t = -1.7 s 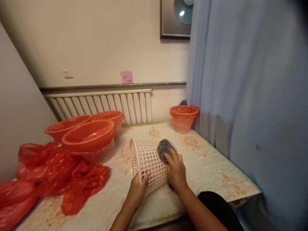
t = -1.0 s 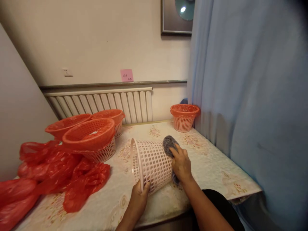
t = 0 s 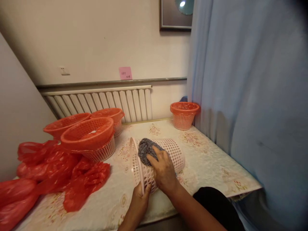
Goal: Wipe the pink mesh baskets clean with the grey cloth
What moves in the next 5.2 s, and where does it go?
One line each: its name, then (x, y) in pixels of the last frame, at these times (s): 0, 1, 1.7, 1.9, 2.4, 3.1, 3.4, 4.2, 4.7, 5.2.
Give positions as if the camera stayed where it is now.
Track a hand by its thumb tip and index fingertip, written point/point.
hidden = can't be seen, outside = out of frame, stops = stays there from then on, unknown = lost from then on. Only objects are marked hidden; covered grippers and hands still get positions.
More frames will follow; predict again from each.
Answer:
grey cloth: (149, 152) (148, 160) (177, 146) (162, 151) (156, 151) (149, 159) (154, 152) (149, 160) (170, 149) (148, 159)
left hand: (152, 181)/(154, 179) (152, 179)/(154, 177) (148, 169)/(148, 168) (150, 170)/(149, 168) (151, 180)/(153, 176) (150, 177)/(152, 173) (152, 185)/(155, 183) (151, 182)/(153, 178) (150, 182)/(152, 177) (152, 188)/(156, 184)
right hand: (154, 162)/(147, 155) (154, 174)/(145, 164) (181, 155)/(175, 146) (169, 163)/(160, 154) (164, 160)/(155, 153) (157, 171)/(149, 163) (162, 162)/(153, 154) (156, 173)/(147, 164) (176, 160)/(169, 150) (153, 172)/(145, 164)

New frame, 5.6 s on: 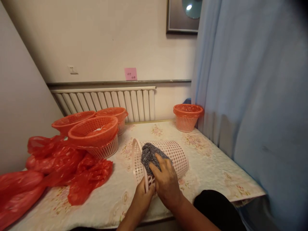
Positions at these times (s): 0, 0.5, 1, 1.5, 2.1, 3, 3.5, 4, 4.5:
grey cloth: (152, 158) (181, 147) (151, 159) (177, 149) (149, 159) (149, 155) (157, 149) (175, 145) (149, 157)
left hand: (156, 182)/(157, 175) (153, 175)/(154, 170) (152, 174)/(153, 171) (151, 176)/(153, 173) (152, 176)/(154, 172) (153, 172)/(152, 165) (151, 168)/(150, 162) (149, 169)/(149, 165) (151, 173)/(151, 167)
right hand: (157, 172)/(149, 163) (184, 155)/(179, 146) (158, 172)/(151, 162) (182, 159)/(176, 149) (154, 172)/(147, 164) (153, 167)/(147, 158) (164, 159)/(156, 151) (179, 154)/(173, 145) (154, 171)/(146, 161)

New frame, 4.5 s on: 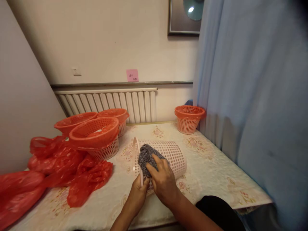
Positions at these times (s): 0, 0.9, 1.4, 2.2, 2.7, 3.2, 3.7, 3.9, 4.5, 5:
grey cloth: (149, 160) (177, 149) (149, 161) (164, 151) (178, 149) (149, 158) (178, 150) (179, 152) (157, 153) (174, 152)
left hand: (150, 176)/(151, 170) (149, 179)/(151, 174) (150, 180)/(152, 175) (151, 176)/(152, 172) (150, 172)/(151, 170) (150, 175)/(151, 168) (150, 182)/(152, 177) (149, 181)/(152, 176) (150, 178)/(152, 173) (150, 177)/(152, 174)
right hand: (154, 174)/(146, 164) (181, 157)/(175, 148) (154, 176)/(146, 166) (170, 160)/(162, 152) (183, 156)/(177, 147) (152, 172)/(146, 162) (182, 158)/(177, 149) (184, 160)/(178, 151) (164, 165)/(156, 156) (179, 162)/(173, 152)

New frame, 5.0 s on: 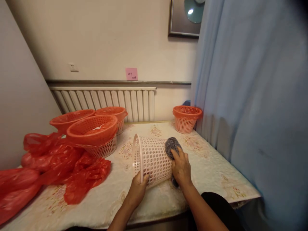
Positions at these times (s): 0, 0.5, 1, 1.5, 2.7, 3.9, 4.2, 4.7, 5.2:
grey cloth: (173, 150) (151, 157) (151, 158) (169, 149) (170, 146) (153, 155) (168, 148) (161, 152) (170, 147)
left hand: (149, 173)/(151, 170) (152, 182)/(155, 177) (151, 172)/(151, 163) (151, 174)/(152, 170) (150, 175)/(152, 169) (155, 171)/(154, 163) (154, 170)/(154, 165) (152, 169)/(153, 165) (155, 178)/(156, 174)
right hand: (177, 159)/(171, 150) (156, 170)/(148, 161) (157, 170)/(150, 162) (175, 158)/(168, 149) (175, 153)/(169, 146) (157, 168)/(151, 159) (173, 158)/(167, 149) (167, 166)/(159, 155) (175, 157)/(169, 148)

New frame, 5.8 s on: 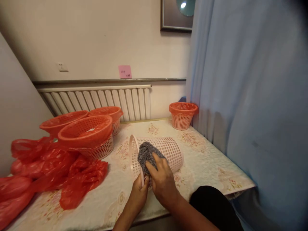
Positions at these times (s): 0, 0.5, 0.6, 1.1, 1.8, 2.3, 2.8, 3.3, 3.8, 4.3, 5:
grey cloth: (148, 158) (151, 155) (151, 155) (178, 145) (159, 148) (176, 145) (146, 160) (178, 145) (147, 160) (174, 146) (147, 160)
left hand: (150, 174)/(152, 169) (153, 177)/(154, 170) (153, 173)/(153, 166) (151, 173)/(153, 167) (152, 180)/(155, 175) (150, 174)/(151, 168) (149, 173)/(150, 165) (149, 176)/(152, 173) (149, 175)/(151, 170) (151, 182)/(152, 177) (148, 173)/(149, 165)
right hand: (155, 170)/(147, 160) (156, 167)/(148, 158) (157, 166)/(149, 157) (182, 153)/(177, 144) (166, 159)/(159, 150) (180, 153)/(176, 145) (152, 174)/(144, 163) (181, 153)/(177, 144) (154, 174)/(146, 163) (179, 153)/(173, 144) (154, 173)/(145, 163)

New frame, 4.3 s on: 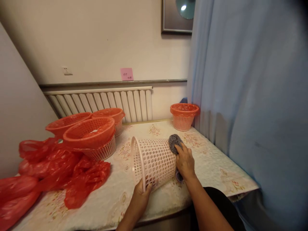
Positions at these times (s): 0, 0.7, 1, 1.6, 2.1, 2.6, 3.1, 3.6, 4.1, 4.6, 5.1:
grey cloth: (175, 146) (149, 160) (163, 149) (158, 154) (172, 147) (175, 148) (153, 154) (176, 148) (147, 162) (176, 147) (148, 163)
left hand: (153, 182)/(154, 177) (150, 173)/(151, 165) (150, 175)/(152, 171) (149, 177)/(152, 173) (151, 181)/(152, 176) (148, 167)/(149, 166) (149, 173)/(151, 169) (149, 173)/(151, 172) stops
right hand: (180, 154)/(174, 145) (156, 173)/(147, 163) (170, 158)/(163, 150) (166, 167)/(157, 157) (177, 156)/(171, 147) (180, 157)/(174, 148) (161, 166)/(153, 157) (181, 156)/(176, 147) (155, 177)/(145, 162) (182, 156)/(176, 146) (156, 175)/(148, 164)

